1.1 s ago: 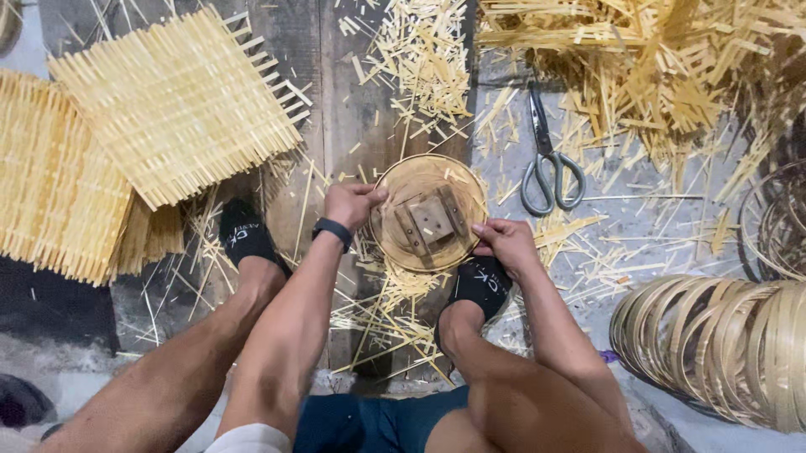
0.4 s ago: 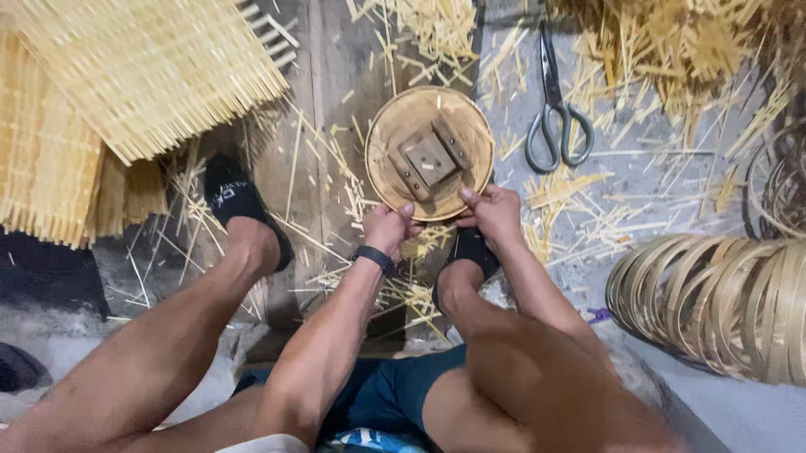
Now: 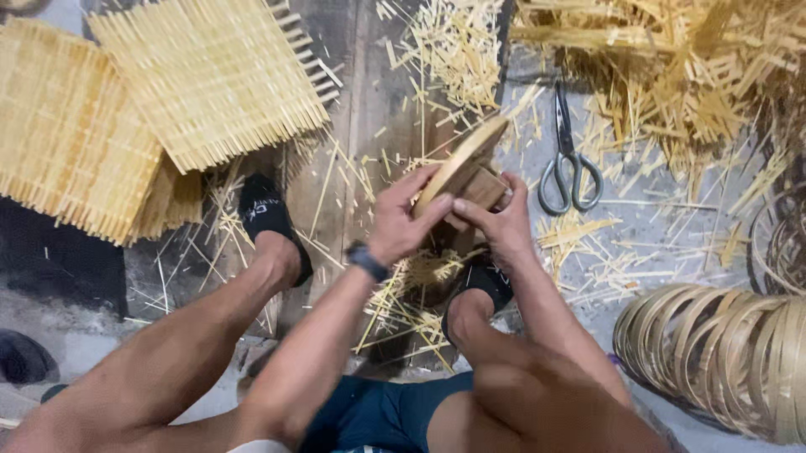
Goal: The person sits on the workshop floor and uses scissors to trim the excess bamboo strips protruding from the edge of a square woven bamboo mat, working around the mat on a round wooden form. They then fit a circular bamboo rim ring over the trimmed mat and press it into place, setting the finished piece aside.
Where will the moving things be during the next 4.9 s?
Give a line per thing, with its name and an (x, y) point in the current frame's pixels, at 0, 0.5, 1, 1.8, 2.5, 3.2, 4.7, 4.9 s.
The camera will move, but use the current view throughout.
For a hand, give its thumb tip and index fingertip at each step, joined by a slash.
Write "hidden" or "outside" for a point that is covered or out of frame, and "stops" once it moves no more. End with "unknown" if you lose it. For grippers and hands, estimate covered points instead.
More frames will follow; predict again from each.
round woven bamboo tray: (458, 164) (397, 129) (396, 28) outside outside stops
round wooden form with handle: (471, 179) (516, 187) (525, 211) (508, 228) (493, 205) hidden hidden hidden
square woven bamboo mat: (212, 76) (212, 76) (212, 76) (212, 76) (218, 54) (425, 126) (424, 179) (424, 179)
left hand: (437, 193)/(433, 163) (359, 141)/(367, 138) (375, 96)/(375, 84) (408, 29)/(416, 4) (263, 112)/(259, 76) (343, 141)/(343, 130) (309, 162)/(292, 138) (289, 151)/(272, 130)
right hand: (462, 210)/(505, 175) (538, 214)/(538, 182) (546, 232)/(545, 201) (536, 252)/(528, 220) (550, 212)/(526, 201) (534, 180)/(513, 174) (765, 413)/(772, 408) (733, 403)/(741, 397)

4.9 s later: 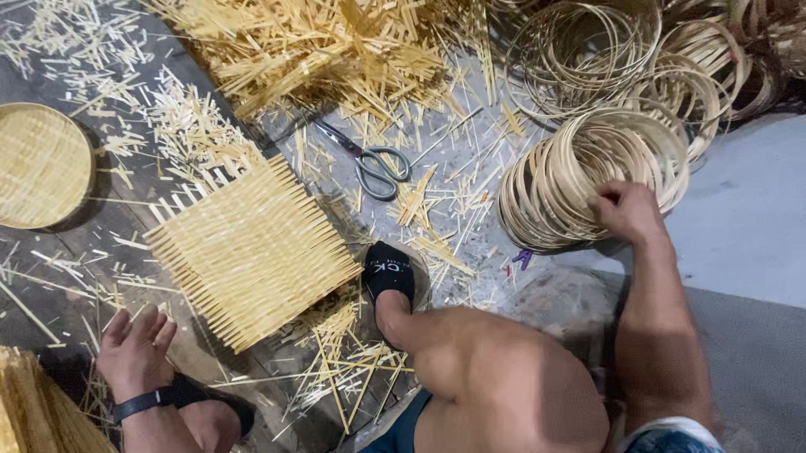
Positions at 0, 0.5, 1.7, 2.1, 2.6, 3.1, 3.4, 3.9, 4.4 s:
thin bamboo rim ring: hidden (618, 154) (271, 188) (306, 302) (190, 179) (215, 243) (223, 244) (215, 210) (269, 224)
left hand: (150, 315)/(125, 311) (103, 316)/(79, 314) (169, 185)/(210, 177) (126, 192)/(192, 256) (53, 239)/(120, 224) (74, 239)/(105, 238) (68, 225)/(100, 238) (117, 250)/(137, 244) (216, 259)/(206, 256)
right hand: (596, 197)/(598, 189) (605, 175)/(616, 162) (283, 126)/(243, 61) (194, 253)/(199, 238) (209, 265)/(220, 249) (221, 117)/(224, 147) (236, 150)/(232, 173) (282, 162)/(277, 153) (316, 190)/(314, 177)

